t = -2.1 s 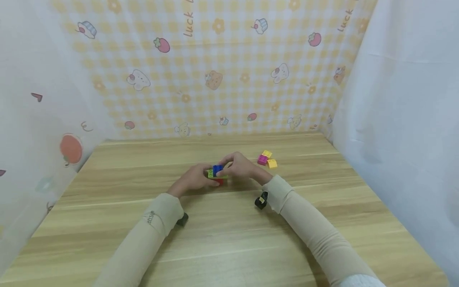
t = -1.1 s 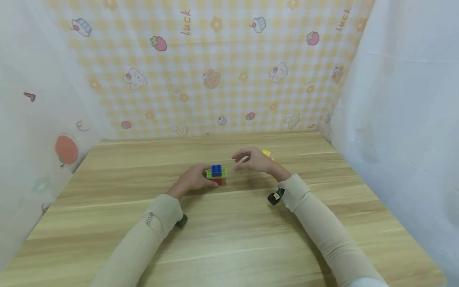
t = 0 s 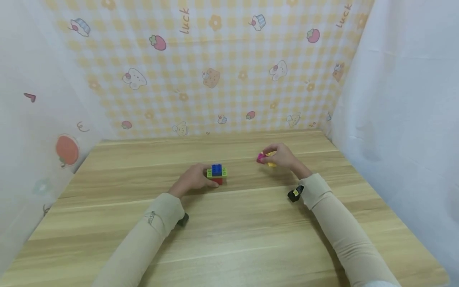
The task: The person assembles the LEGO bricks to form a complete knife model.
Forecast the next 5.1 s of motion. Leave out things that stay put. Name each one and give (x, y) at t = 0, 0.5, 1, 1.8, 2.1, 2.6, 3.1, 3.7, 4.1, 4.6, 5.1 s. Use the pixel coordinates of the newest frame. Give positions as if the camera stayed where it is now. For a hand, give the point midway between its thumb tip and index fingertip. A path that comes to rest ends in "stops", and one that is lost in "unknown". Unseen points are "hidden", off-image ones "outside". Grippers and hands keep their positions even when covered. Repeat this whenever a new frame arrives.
magenta LEGO brick: (261, 158) (262, 158) (261, 159) (260, 160) (257, 160) (251, 161) (241, 162) (229, 160) (220, 162) (216, 164) (216, 164)
right hand: (260, 157) (262, 158) (260, 161) (260, 161) (257, 160) (250, 161) (240, 162) (227, 161) (218, 163) (214, 164) (211, 165)

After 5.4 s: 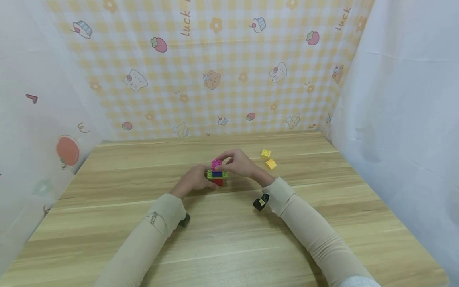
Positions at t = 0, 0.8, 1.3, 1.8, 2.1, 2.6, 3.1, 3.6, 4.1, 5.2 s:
right hand: (212, 166) (212, 166) (212, 166) (212, 166) (212, 167) (212, 167) (211, 167) (211, 167) (217, 165) (255, 152)

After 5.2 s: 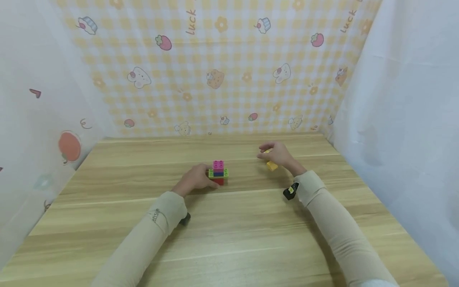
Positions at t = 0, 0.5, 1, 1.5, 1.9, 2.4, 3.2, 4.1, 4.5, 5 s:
yellow square LEGO brick: (267, 151) (266, 153) (267, 154) (266, 155) (262, 153) (252, 154) (237, 159) (218, 159) stops
right hand: (257, 152) (265, 152) (266, 155) (265, 156) (261, 154) (249, 154) (235, 160) (214, 160) stops

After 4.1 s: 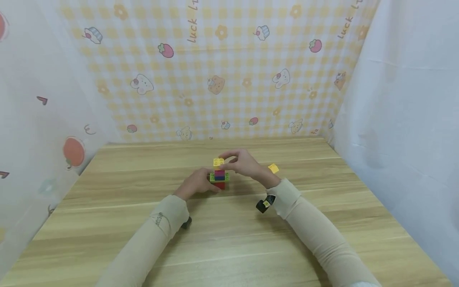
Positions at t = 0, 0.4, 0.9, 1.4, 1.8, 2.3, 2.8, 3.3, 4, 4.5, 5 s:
right hand: (215, 163) (216, 164) (216, 164) (216, 164) (216, 164) (216, 164) (215, 165) (216, 165) (253, 159) (272, 164) (270, 168)

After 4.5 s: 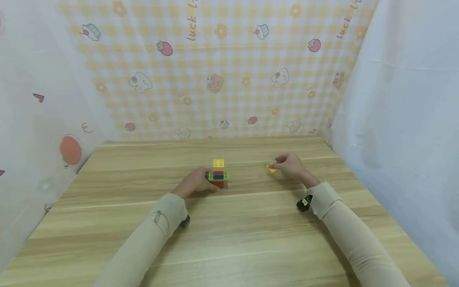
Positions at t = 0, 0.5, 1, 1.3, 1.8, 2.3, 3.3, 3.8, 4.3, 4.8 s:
yellow sloped LEGO brick: (272, 168) (271, 167) (270, 166) (262, 164) (240, 157) (221, 158) (218, 159) stops
right hand: (271, 164) (269, 167) (268, 168) (260, 165) (236, 158) (215, 159) (213, 161) stops

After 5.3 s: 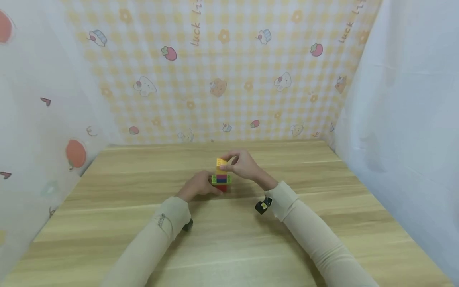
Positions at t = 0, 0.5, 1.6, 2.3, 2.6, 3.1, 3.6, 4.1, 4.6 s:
yellow square LEGO brick: (222, 172) (222, 172) (223, 168) (224, 166) (225, 165) (226, 163) (226, 164) (225, 166) (224, 168)
right hand: (216, 165) (218, 164) (221, 162) (223, 161) (224, 161) (225, 161) (225, 162) (226, 165) (225, 169)

